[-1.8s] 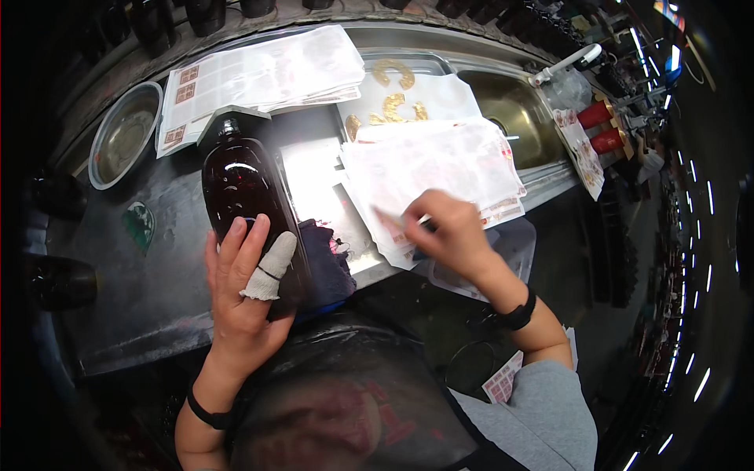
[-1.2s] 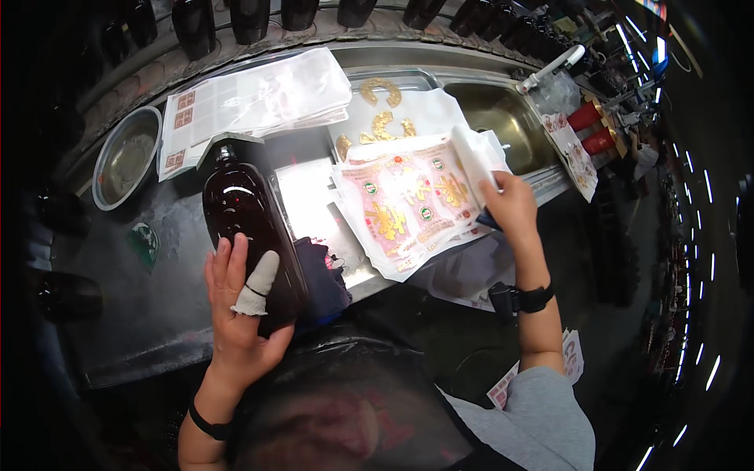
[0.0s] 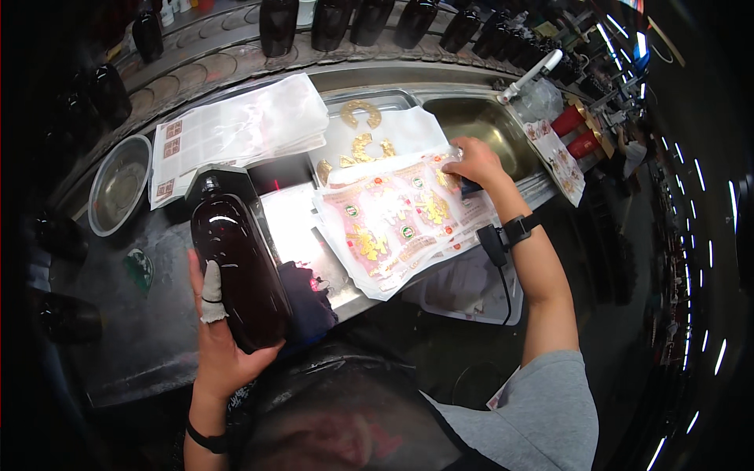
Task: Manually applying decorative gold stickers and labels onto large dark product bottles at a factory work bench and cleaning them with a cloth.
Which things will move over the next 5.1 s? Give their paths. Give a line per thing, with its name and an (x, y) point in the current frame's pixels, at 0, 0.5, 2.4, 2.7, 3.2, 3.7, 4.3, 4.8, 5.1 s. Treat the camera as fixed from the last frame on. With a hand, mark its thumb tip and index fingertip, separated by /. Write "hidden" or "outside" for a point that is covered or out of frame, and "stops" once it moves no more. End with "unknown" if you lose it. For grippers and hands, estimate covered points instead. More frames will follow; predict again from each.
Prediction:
gold character decal: (450, 181) (453, 172) (267, 298) (236, 262) (231, 257) stops
blue squeegee: (469, 186) (473, 175) (348, 282) (286, 235) hidden hidden hidden hidden hidden
left hand: (274, 336)/(213, 256) (277, 338)/(212, 260) (271, 334)/(202, 264) (247, 320)/(197, 258) (257, 320)/(197, 259) (256, 321)/(194, 257) unknown
right hand: (448, 164)/(456, 140) (452, 154)/(459, 148) (277, 245)/(263, 225) (227, 220)/(225, 215) (245, 270)/(217, 203) (242, 280)/(219, 205) (244, 281)/(223, 209) (244, 278)/(224, 203) (255, 254)/(258, 197)

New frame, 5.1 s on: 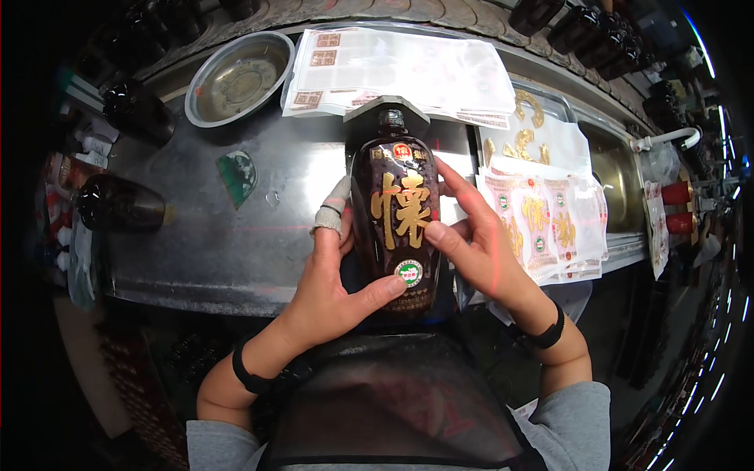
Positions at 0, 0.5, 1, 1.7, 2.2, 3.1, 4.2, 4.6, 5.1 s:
blue squeegee: hidden hidden hidden (459, 261) (465, 261) (452, 234) (449, 262) stops
left hand: (403, 282)/(347, 180) (401, 280)/(344, 180) (395, 239)/(355, 171) (383, 198)/(365, 161) (380, 187)/(362, 156) (382, 153)/(368, 138) (383, 191)/(363, 152) (383, 187)/(366, 150) (382, 175)/(376, 154)
right hand: (432, 225)/(442, 160) (424, 233)/(440, 162) (424, 223)/(438, 159) (432, 202)/(431, 162) (432, 197)/(430, 162) (419, 155)/(420, 154) (409, 192)/(425, 154) (414, 187)/(425, 153) (415, 174)/(425, 151)

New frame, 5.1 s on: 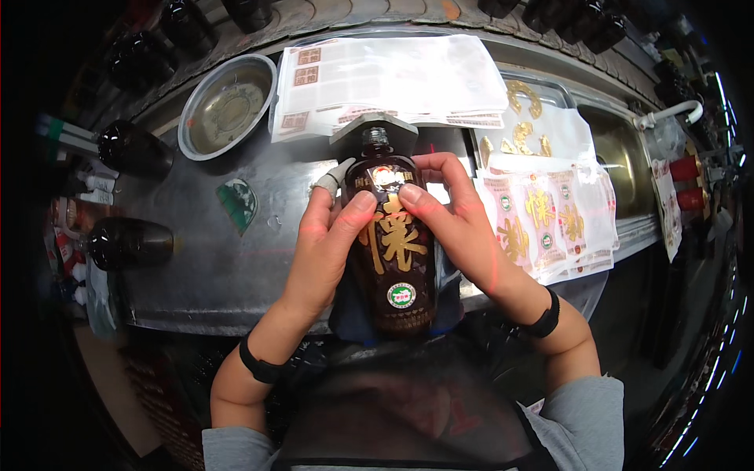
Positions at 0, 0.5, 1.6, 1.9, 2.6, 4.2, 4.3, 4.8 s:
blue squeegee: (445, 270) (449, 280) hidden hidden hidden (449, 246) stops
left hand: (369, 196)/(365, 172) (373, 225)/(352, 179) (382, 254)/(345, 182) (384, 254)/(346, 181) (380, 250)/(351, 183) (364, 175)/(364, 168) (370, 168)/(368, 169) (372, 165)/(367, 175)
right hand: (402, 190)/(414, 163) (413, 215)/(412, 167) (418, 240)/(423, 173) (420, 238)/(423, 173) (417, 248)/(425, 172) (402, 167)/(406, 167) stops

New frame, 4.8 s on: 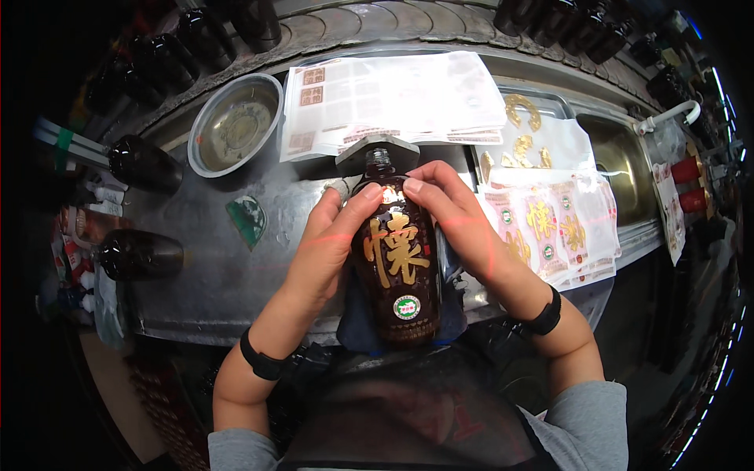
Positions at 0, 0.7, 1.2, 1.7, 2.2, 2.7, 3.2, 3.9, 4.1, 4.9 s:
gold character decal: (397, 248) (396, 250) (398, 249) (395, 246) (393, 242) (395, 236) stops
blue squeegee: (449, 257) (451, 275) (452, 279) (454, 291) hidden hidden hidden hidden hidden hidden
left hand: (375, 184)/(371, 192) (365, 202)/(363, 199) (373, 218)/(361, 192) (372, 230)/(357, 198) (387, 259)/(356, 206) (396, 324)/(349, 225) (393, 324)/(350, 223) (398, 333)/(350, 227) (397, 322)/(353, 228) (397, 316)/(353, 227)
right hand: (407, 180)/(408, 182) (404, 204)/(407, 184) (409, 212)/(408, 183) (412, 231)/(414, 187) (409, 267)/(424, 198) (430, 308)/(434, 242) stops

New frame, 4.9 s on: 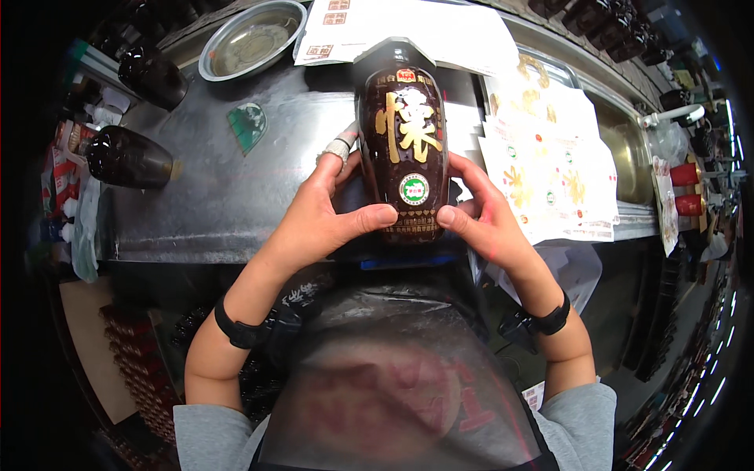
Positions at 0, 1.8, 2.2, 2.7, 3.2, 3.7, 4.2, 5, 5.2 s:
large dark brown bottle: (403, 144) (406, 150) (403, 148) (409, 142) (413, 130) (415, 141) (412, 139) (400, 138) (395, 139)
blue squeegee: hidden (360, 275) (455, 223) (461, 196) (446, 191) (461, 98) (427, 146) (455, 132) (450, 117)
left hand: (399, 213)/(360, 127) (361, 218)/(351, 153) (394, 230)/(360, 153) (392, 231)/(357, 152) (395, 201)/(400, 141) (368, 137)/(383, 107) (373, 138)/(388, 106) (374, 156)/(387, 116) (355, 153)/(365, 116)
right hand: (434, 216)/(441, 155) (382, 282)/(370, 277) (449, 213)/(467, 203) (460, 177)/(477, 172) (430, 189)/(444, 163) (447, 92)/(460, 80) (411, 146)/(425, 124) (448, 113)/(466, 109) (438, 121)/(451, 100)

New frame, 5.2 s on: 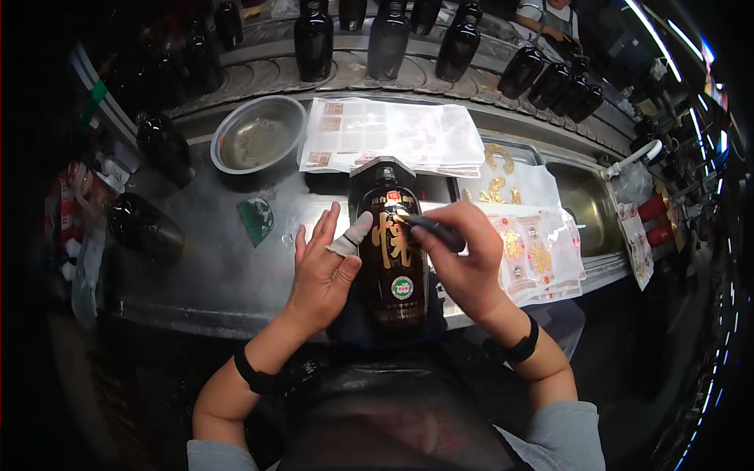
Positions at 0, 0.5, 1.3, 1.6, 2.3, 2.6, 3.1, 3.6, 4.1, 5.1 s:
blue squeegee: (434, 231) (401, 209) (432, 262) (433, 256) (454, 253) (429, 244) (428, 237) (430, 240) stops
right hand: (425, 234)/(435, 219) (383, 208)/(390, 189) (427, 253)/(441, 245) (432, 243)/(444, 238) (440, 202)/(435, 210) (402, 191)/(407, 200) (397, 189)/(408, 200) (402, 189)/(406, 193) (407, 196)/(403, 194) (408, 196)/(405, 193)

